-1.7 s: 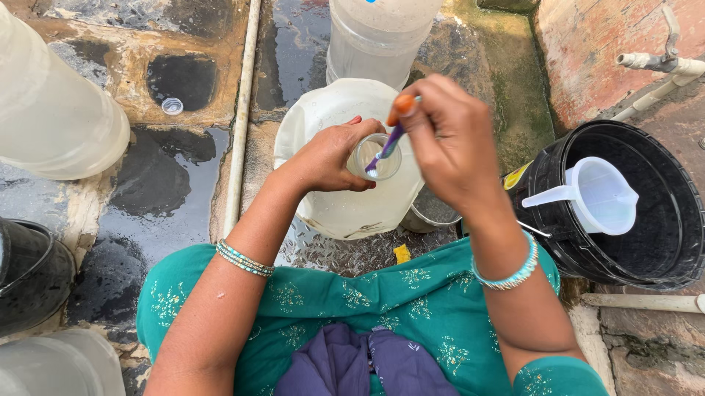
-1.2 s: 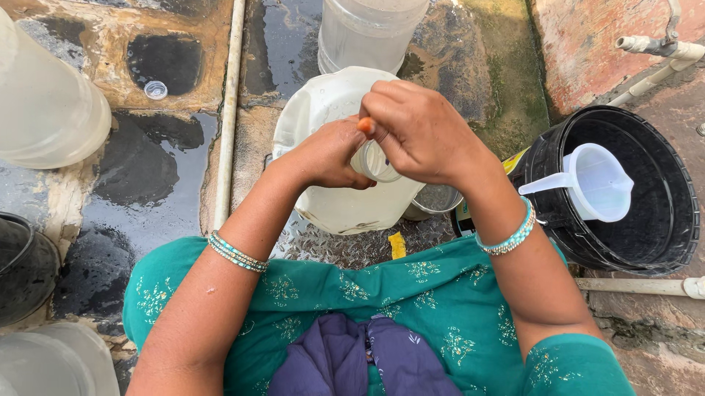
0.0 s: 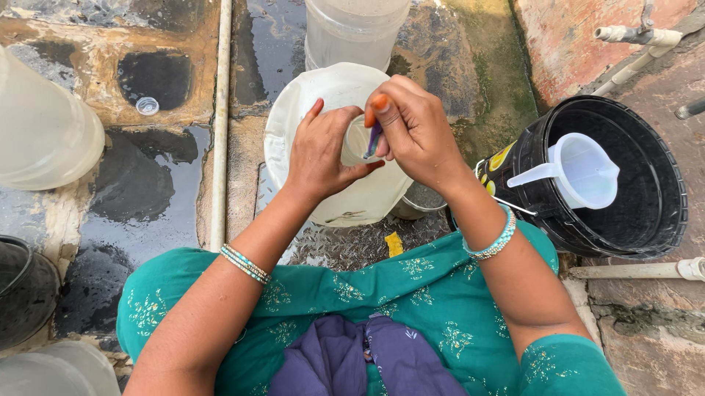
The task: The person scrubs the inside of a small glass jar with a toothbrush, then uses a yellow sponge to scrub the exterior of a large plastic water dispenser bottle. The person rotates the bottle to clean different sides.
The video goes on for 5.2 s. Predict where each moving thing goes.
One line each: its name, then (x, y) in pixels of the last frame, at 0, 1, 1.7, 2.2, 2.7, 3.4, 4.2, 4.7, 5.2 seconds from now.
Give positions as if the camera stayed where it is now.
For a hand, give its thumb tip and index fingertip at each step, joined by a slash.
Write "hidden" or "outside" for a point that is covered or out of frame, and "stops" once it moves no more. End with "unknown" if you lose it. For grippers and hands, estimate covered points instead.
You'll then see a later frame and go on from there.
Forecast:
purple and teal toothbrush: (374, 137) (365, 128) (374, 114) (386, 135) (393, 144) (394, 112) (409, 112) (425, 96) (435, 87)
large translucent plastic water bottle: (343, 145) (325, 152) (338, 137) (347, 151) (354, 147) (356, 139) (344, 145) (340, 136) (339, 137)
left hand: (379, 163)/(361, 109) (352, 173)/(365, 117) (375, 143)/(356, 87) (375, 179)/(380, 124) (374, 169)/(385, 113) (378, 162)/(379, 114) (373, 164)/(374, 106) (371, 156)/(366, 97) (375, 157)/(368, 99)
right hand: (377, 99)/(376, 125) (386, 94)/(372, 109) (402, 98)/(393, 96) (390, 107)/(386, 116) (387, 116)/(393, 108) (402, 74)/(389, 95) (444, 74)/(426, 90) (475, 57)/(452, 71) (490, 37)/(463, 59)

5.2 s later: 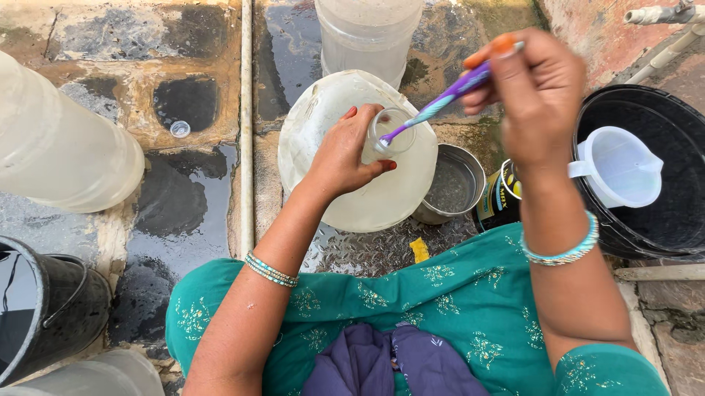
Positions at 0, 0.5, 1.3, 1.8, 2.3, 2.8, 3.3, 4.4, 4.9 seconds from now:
purple and teal toothbrush: (446, 99) (416, 114) (456, 134) (459, 116) (450, 99) (456, 100) (446, 101) (428, 115) (443, 112)
right hand: (496, 47)/(472, 70) (438, 76)/(425, 83) (491, 113)/(478, 123) (498, 85)/(478, 103) (495, 62)/(469, 82) (499, 61)/(476, 79) (495, 68)/(474, 84) (460, 76)/(445, 101) (480, 74)/(457, 96)

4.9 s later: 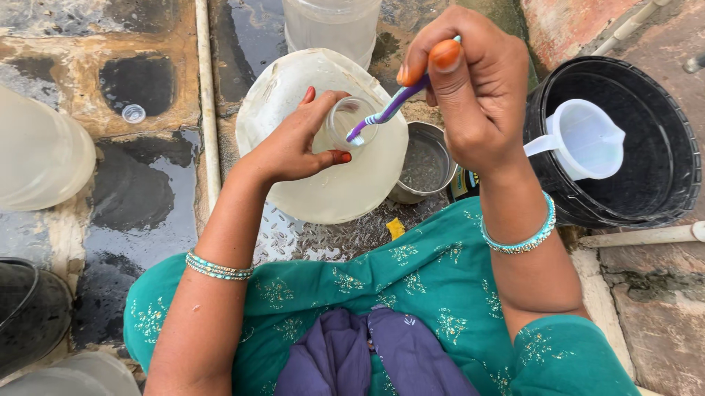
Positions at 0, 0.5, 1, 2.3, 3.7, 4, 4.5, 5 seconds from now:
purple and teal toothbrush: (399, 99) (400, 108) (400, 116) (353, 121) (346, 117) (351, 117) (358, 117) (364, 117)
left hand: (350, 159)/(353, 97) (351, 162)/(356, 103) (344, 162)/(354, 105) (349, 158)/(360, 90) (337, 171)/(345, 110) (338, 176)/(350, 136) (335, 171)/(347, 124) (343, 149)/(342, 96)
right hand: (434, 56)/(414, 81) (442, 67)/(421, 89) (437, 80)/(420, 98) (343, 77)/(350, 94) (357, 77)/(347, 99) (324, 129)/(330, 125) (320, 105)/(328, 98) (406, 100)/(378, 107)

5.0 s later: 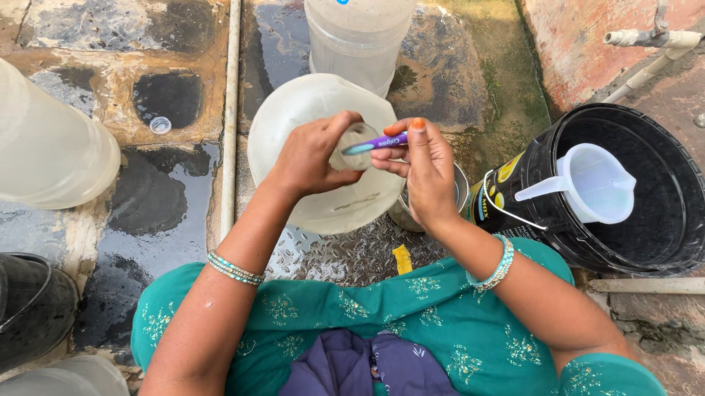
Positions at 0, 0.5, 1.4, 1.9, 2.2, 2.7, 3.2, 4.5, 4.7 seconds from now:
purple and teal toothbrush: (380, 143) (363, 205) (371, 157) (363, 171) (361, 150) (345, 157) (337, 154) (353, 122) (352, 124)
large translucent plastic water bottle: (327, 153) (341, 175) (330, 163) (335, 162) (331, 157) (319, 156) (312, 155) (328, 142) (330, 142)
left hand: (358, 171)/(360, 122) (358, 218)/(382, 195) (344, 198)/(374, 139) (349, 195)/(372, 155) (342, 186)/(372, 143) (337, 180)/(364, 128) (328, 179)/(350, 132) (379, 151)/(357, 95) (372, 141)/(359, 97)
right hand: (421, 130)/(394, 134) (365, 213)/(361, 199) (388, 118)/(376, 146) (352, 148)/(358, 159) (362, 112)/(365, 130) (338, 130)/(346, 132) (336, 145)/(335, 143) (343, 101)/(355, 112) (343, 105)/(358, 113)

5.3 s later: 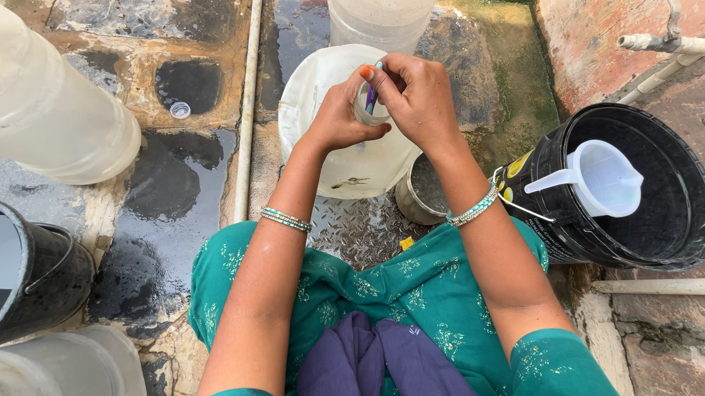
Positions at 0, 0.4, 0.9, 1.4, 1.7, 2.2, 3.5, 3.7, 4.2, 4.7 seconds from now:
purple and teal toothbrush: (372, 96) (404, 71) (400, 68) (396, 92) (389, 79) (396, 84) (435, 58) (417, 69) (408, 72) (414, 71)
large translucent plastic water bottle: (350, 122) (352, 120) (351, 117) (363, 139) (356, 129) (354, 145) (354, 138) (355, 139) (359, 133) (365, 130)
left hand: (386, 130)/(384, 75) (386, 128)/(379, 88) (380, 128)/(382, 83) (380, 155)/(405, 94) (399, 124)/(372, 67) (387, 146)/(388, 91) (403, 118)/(376, 72) (403, 119)/(380, 75) (404, 127)/(392, 79) (407, 127)/(397, 79)
right hand: (367, 68)/(381, 80) (429, 17)/(419, 33) (424, 20)/(414, 40) (407, 35)/(405, 57) (393, 43)/(395, 56) (411, 37)/(411, 63) outside/(464, 26) (443, 19)/(435, 52) (425, 23)/(422, 50) (436, 18)/(431, 42)

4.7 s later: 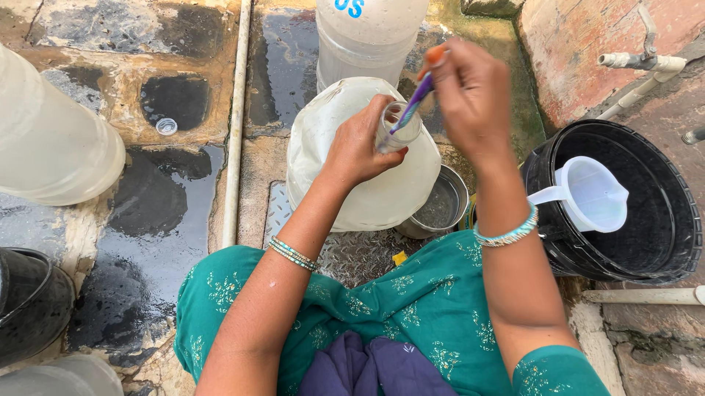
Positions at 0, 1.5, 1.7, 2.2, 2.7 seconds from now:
purple and teal toothbrush: (414, 101) (423, 101) (403, 108) (400, 116) (398, 117)
large translucent plastic water bottle: (362, 155) (348, 146) (346, 145) (350, 152) (349, 151)
left hand: (405, 151)/(394, 104) (395, 155)/(385, 90) (390, 140)/(375, 91) (382, 164)/(395, 112) (381, 160)/(387, 113)
right hand: (437, 53)/(430, 72) (446, 57)/(437, 75) (408, 65)/(409, 89) stops

